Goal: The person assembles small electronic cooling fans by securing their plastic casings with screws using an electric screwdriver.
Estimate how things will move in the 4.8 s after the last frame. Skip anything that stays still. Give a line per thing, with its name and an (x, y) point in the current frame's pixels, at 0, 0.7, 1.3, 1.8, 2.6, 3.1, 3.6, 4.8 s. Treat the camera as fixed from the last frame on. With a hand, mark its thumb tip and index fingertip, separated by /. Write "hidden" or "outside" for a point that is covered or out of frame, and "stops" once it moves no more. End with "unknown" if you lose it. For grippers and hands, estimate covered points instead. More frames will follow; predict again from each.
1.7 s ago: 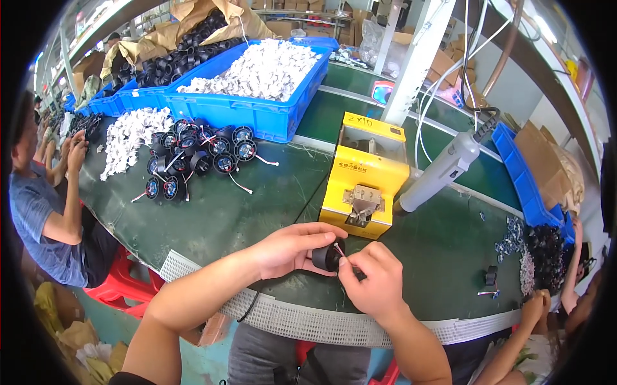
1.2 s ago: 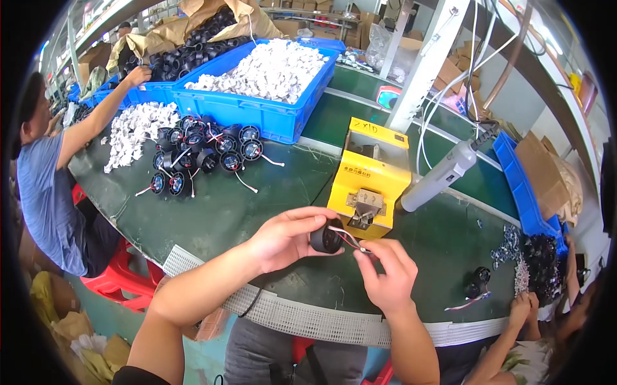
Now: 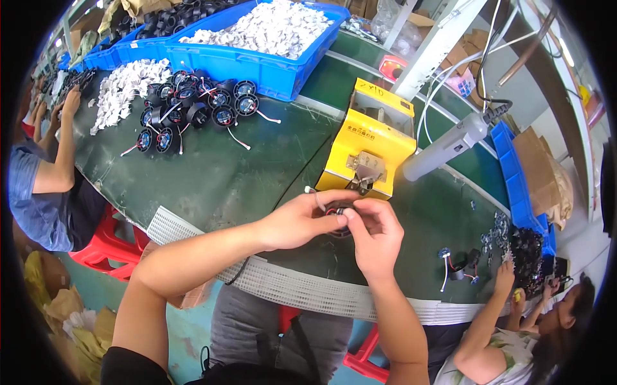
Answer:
grey electric screwdriver: (445, 147) (442, 129) (444, 136) (428, 179) (408, 179) (442, 162) stops
black round fan with wire: (339, 219) (336, 218) (336, 217) (338, 216) (335, 217) (275, 158) (222, 104) (222, 104)
black round fan with wire: (459, 261) (459, 261) (459, 261) (459, 261) (459, 261) (455, 266) (361, 235) (329, 219)
left hand: (343, 218)/(358, 196) (334, 217)/(343, 208) (334, 215)/(342, 209) (335, 214)/(344, 209) (339, 214)/(345, 211) (253, 124)/(243, 90) (353, 258)/(370, 218) (335, 190)/(347, 204)
right hand: (348, 214)/(358, 202) (391, 131)/(431, 114) (393, 133)/(432, 117) (369, 177)/(407, 149) (349, 186)/(380, 159) (441, 273)/(458, 258) (389, 225)/(384, 215) (337, 219)/(345, 215)

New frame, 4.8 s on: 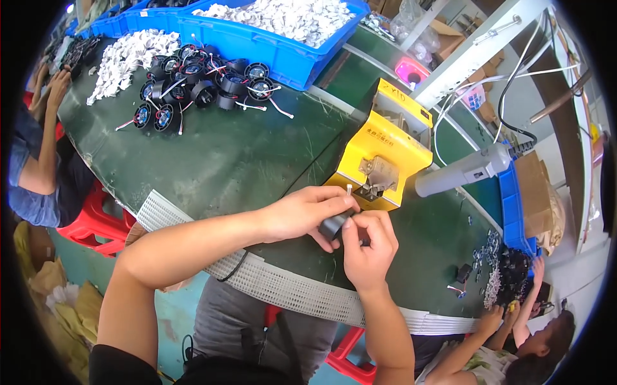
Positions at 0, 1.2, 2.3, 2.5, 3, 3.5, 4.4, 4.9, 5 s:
grey electric screwdriver: (463, 170) (463, 170) (452, 190) (439, 193) (429, 192) (461, 172) stops
black round fan with wire: (336, 223) (348, 225) (336, 215) (337, 215) (336, 215) (299, 174) (264, 109) stops
black round fan with wire: (464, 273) (464, 273) (464, 273) (464, 273) (464, 273) (464, 273) (422, 273) (339, 213) (340, 222)
left hand: (347, 194)/(355, 209) (352, 232)/(368, 202) (341, 211)/(351, 209) (341, 210)/(352, 210) (342, 212)/(350, 211) (302, 173)/(307, 165) (345, 205)/(355, 208) (333, 240)/(367, 201) (331, 247)/(365, 211)
right hand: (343, 223)/(352, 220) (363, 220)/(372, 210) (399, 175)/(429, 158) (385, 181)/(417, 160) (375, 182)/(404, 163) (436, 232)/(453, 218) (392, 273)/(429, 254) (376, 220)/(367, 202) (370, 219)/(358, 209)

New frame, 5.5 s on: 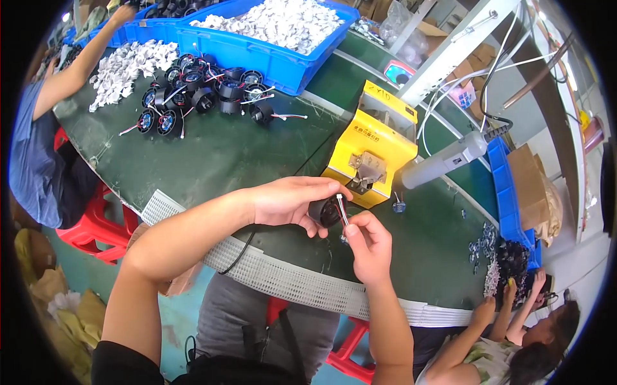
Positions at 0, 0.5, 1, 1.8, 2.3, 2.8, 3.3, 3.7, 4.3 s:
grey electric screwdriver: (443, 161) (443, 161) (443, 161) (443, 161) (443, 161) (469, 156) (438, 157) (413, 178) (409, 177)
black round fan with wire: (327, 210) (329, 214) (333, 204) (345, 211) (341, 220) (335, 214) (328, 205) stops
left hand: (336, 183)/(351, 201) (340, 186)/(352, 200) (336, 180)/(355, 193) (342, 201)/(364, 185) (345, 225)/(360, 205) (338, 215)/(348, 206) (334, 204)/(346, 199) stops
right hand: (345, 229)/(345, 231) (345, 225)/(348, 228) (349, 221)/(365, 208) (350, 222)/(356, 209) (369, 212)/(377, 202) (429, 153)/(454, 141) (395, 152)/(425, 138) (366, 174)/(399, 153) (350, 184)/(390, 157)

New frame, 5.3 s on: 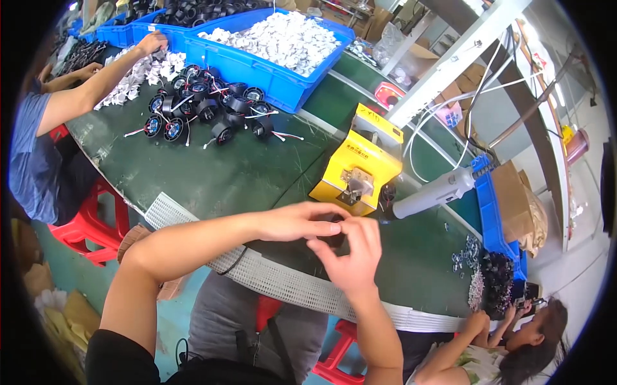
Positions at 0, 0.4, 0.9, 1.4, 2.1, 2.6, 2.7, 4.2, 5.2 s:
grey electric screwdriver: (433, 193) (433, 193) (433, 193) (433, 193) (433, 193) (433, 193) (433, 193) (432, 179) (406, 185)
black round fan with wire: (331, 231) (320, 233) (324, 217) (322, 223) (335, 217) (334, 216) (329, 216) (321, 214) (322, 214)
left hand: (340, 236)/(352, 225) (331, 214)/(337, 221) (326, 186)/(336, 209) (330, 201)/(340, 215) (333, 207)/(347, 201) (336, 218)/(351, 196) (334, 226)/(348, 202) (325, 214)/(334, 207) (325, 211)/(334, 212)
right hand: (323, 238)/(344, 231) (342, 221)/(342, 215) (333, 228)/(340, 234) (327, 227)/(338, 218) (341, 219)/(340, 209) (330, 220)/(345, 205) (332, 220)/(343, 207) (395, 166)/(413, 155) (357, 181)/(376, 165)

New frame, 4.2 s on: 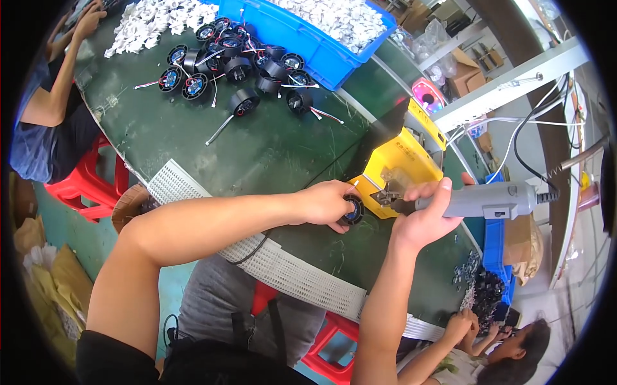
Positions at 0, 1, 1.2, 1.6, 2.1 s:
grey electric screwdriver: (474, 201) (447, 200) (442, 199) (429, 183) (429, 183)
black round fan with wire: (350, 209) (352, 210) (349, 209) (323, 167) (304, 68)
left hand: (353, 209)/(361, 202) (353, 206)/(361, 208) (352, 205)/(359, 206) (331, 169)/(331, 164) (360, 189)/(364, 180)
right hand: (445, 180)/(460, 171) (404, 187)/(423, 172) (398, 187)/(417, 172) (412, 229)/(436, 215) (433, 273)/(443, 270)

